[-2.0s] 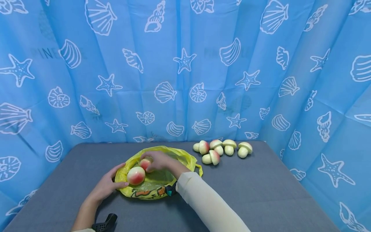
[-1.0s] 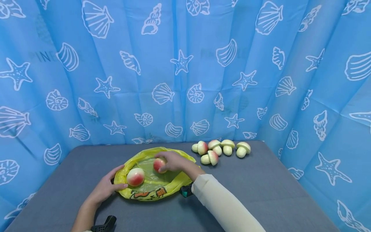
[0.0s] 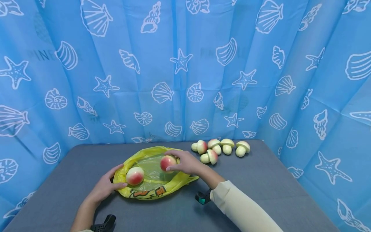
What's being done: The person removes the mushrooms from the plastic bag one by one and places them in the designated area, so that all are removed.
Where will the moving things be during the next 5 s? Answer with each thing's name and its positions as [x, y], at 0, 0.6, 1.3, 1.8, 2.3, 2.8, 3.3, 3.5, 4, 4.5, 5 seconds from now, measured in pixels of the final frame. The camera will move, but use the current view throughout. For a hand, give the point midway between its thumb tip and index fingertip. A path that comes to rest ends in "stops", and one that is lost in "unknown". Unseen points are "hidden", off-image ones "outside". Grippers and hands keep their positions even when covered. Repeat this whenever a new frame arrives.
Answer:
cream and red toy mushroom: [168, 163] [180, 162] [194, 165] [208, 171] [219, 171] [223, 169] [226, 163] [226, 161] [226, 157] stops
right hand: [168, 162] [182, 159] [196, 161] [210, 166] [218, 168] [224, 167] [227, 161] [227, 158] [226, 155] stops

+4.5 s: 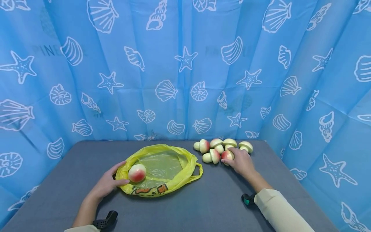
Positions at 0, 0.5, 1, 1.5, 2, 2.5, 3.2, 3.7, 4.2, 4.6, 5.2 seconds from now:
right hand: [229, 155] [231, 154] [233, 156] [231, 155] [231, 154] [234, 150] [226, 140] [213, 135] [200, 134] [192, 136] [179, 140]

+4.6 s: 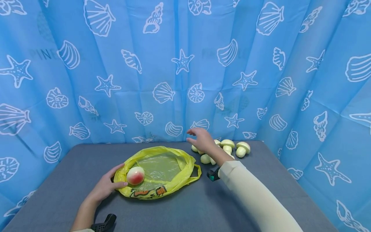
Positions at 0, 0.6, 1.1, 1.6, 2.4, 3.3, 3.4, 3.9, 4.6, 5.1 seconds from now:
cream and red toy mushroom: [136, 176] [136, 176] [136, 176] [136, 176] [136, 176] [135, 176] [136, 177] [139, 179] [145, 182] [154, 175]
right hand: [189, 137] [177, 142] [170, 147] [159, 154] [140, 160] [133, 174] [134, 176] [138, 179] [147, 184] [155, 176]

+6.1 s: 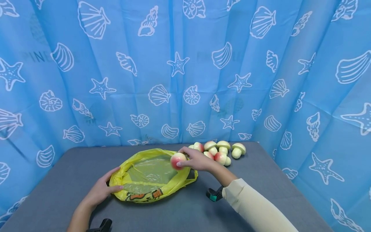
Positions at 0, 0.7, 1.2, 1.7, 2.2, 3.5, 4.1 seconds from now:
cream and red toy mushroom: [179, 161] [199, 170] [213, 179] [222, 180] [232, 176] [240, 164] [239, 163]
right hand: [180, 160] [201, 168] [215, 177] [222, 179] [233, 174] [243, 162] [242, 160]

